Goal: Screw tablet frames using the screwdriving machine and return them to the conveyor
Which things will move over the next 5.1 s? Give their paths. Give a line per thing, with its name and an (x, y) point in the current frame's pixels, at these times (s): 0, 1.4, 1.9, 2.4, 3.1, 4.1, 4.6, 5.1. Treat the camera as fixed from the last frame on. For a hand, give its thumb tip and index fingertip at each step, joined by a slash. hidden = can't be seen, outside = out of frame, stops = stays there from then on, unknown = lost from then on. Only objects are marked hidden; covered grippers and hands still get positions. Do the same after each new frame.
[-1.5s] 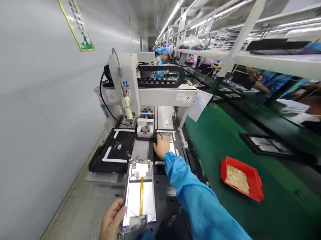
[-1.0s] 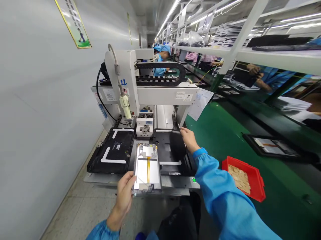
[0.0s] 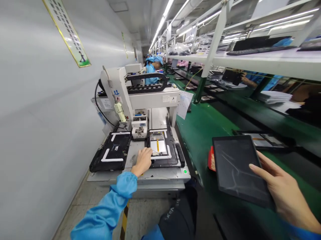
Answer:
open-backed tablet with orange ribbon cable: (158, 144) hidden hidden hidden hidden hidden hidden (160, 150)
open-backed tablet with orange ribbon cable: (239, 169) hidden outside outside hidden hidden hidden hidden

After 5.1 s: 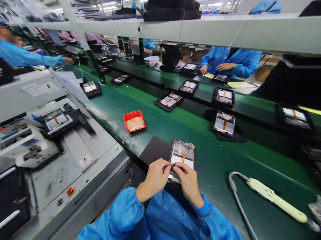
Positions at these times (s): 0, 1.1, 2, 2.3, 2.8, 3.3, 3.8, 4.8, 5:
open-backed tablet with orange ribbon cable: (182, 161) (181, 161) (181, 159) (181, 162) (181, 162) (180, 162) (181, 162) (152, 159) (97, 168)
left hand: (169, 165)/(173, 168) (166, 165)/(171, 168) (158, 160)/(161, 161) (133, 124)/(133, 125) (136, 132)/(141, 132) (161, 176)/(169, 176) (171, 192)/(178, 185) (141, 176)/(143, 179) (92, 192)/(95, 199)
right hand: (173, 166)/(172, 166) (172, 167)/(170, 167) (170, 163)/(170, 163) (186, 166)/(185, 165) (186, 186)/(182, 184) (182, 187)/(176, 184) (191, 194)/(182, 182) (174, 160)/(171, 156) (115, 142)/(113, 142)

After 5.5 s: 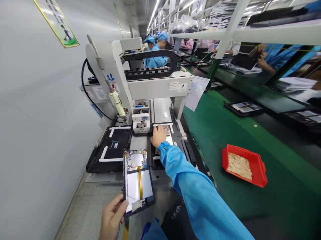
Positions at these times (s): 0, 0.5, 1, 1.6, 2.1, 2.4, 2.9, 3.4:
open-backed tablet with orange ribbon cable: (164, 138) (175, 136) (257, 159) outside outside hidden outside hidden
open-backed tablet with orange ribbon cable: (138, 181) (155, 146) (165, 143) (170, 149) stops
left hand: (128, 200)/(128, 200) (149, 154)/(148, 158) (156, 150)/(158, 148) (190, 191)/(197, 185) (188, 186)/(191, 183) (193, 187)/(194, 184) outside outside
right hand: (153, 136)/(154, 128) (179, 125)/(179, 120) (270, 154)/(274, 137) outside outside outside outside unknown

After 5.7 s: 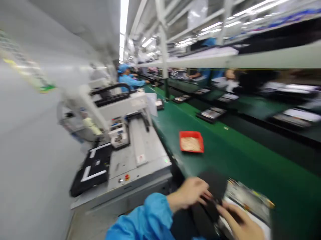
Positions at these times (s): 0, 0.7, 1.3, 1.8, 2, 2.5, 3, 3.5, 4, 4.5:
open-backed tablet with orange ribbon cable: (246, 212) (251, 214) (253, 215) (253, 216) (251, 215) (250, 220) (249, 218) (249, 221) (249, 224) (154, 177)
left hand: (210, 189)/(210, 193) (219, 209)/(226, 217) (217, 211)/(224, 220) (213, 210)/(219, 217) (198, 171)/(200, 174) (193, 148)/(193, 147) (211, 220)/(222, 224) outside (223, 229)/(221, 222) (151, 193)/(149, 203)
right hand: (220, 207)/(217, 202) (225, 216)/(223, 214) (225, 218)/(221, 217) (222, 215)/(220, 215) (235, 218)/(233, 217) outside outside outside outside (176, 165)/(175, 164)

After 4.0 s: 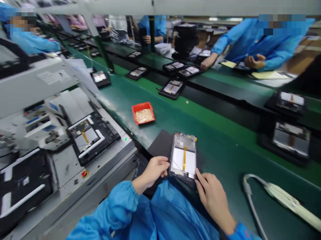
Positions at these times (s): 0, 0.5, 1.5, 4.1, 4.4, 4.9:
open-backed tablet with orange ribbon cable: (84, 135) (84, 135) (89, 115) (195, 93) (203, 96) (203, 96)
open-backed tablet with orange ribbon cable: (184, 156) (94, 165) (48, 139) hidden hidden hidden
open-backed tablet with orange ribbon cable: (172, 87) (172, 87) (172, 87) hidden (244, 86) (183, 158)
left hand: (171, 166)/(171, 162) (110, 175)/(111, 183) (63, 146)/(71, 151) (185, 99)/(184, 98) (193, 110)/(189, 97) (153, 149)/(154, 138)
right hand: (195, 181)/(193, 170) (130, 138)/(129, 137) (86, 109)/(84, 101) unknown

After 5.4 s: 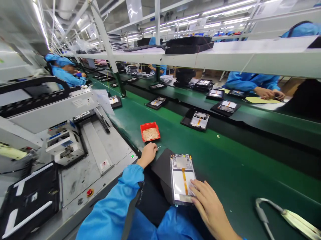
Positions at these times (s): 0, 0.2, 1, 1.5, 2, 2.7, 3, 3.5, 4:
left hand: (158, 149)/(159, 150) (169, 161)/(170, 162) (177, 176)/(181, 179) (156, 150)/(157, 151) (150, 133)/(150, 132) (179, 183)/(181, 185) (176, 171)/(179, 172) (167, 173)/(174, 168) (162, 185)/(167, 183)
right hand: (193, 196)/(187, 186) (185, 173)/(182, 172) (183, 178)/(180, 180) (188, 182)/(190, 187) (196, 204)/(190, 199) (192, 193)/(189, 192) (189, 184)/(189, 191) (194, 197)/(191, 196) (194, 207)/(188, 204)

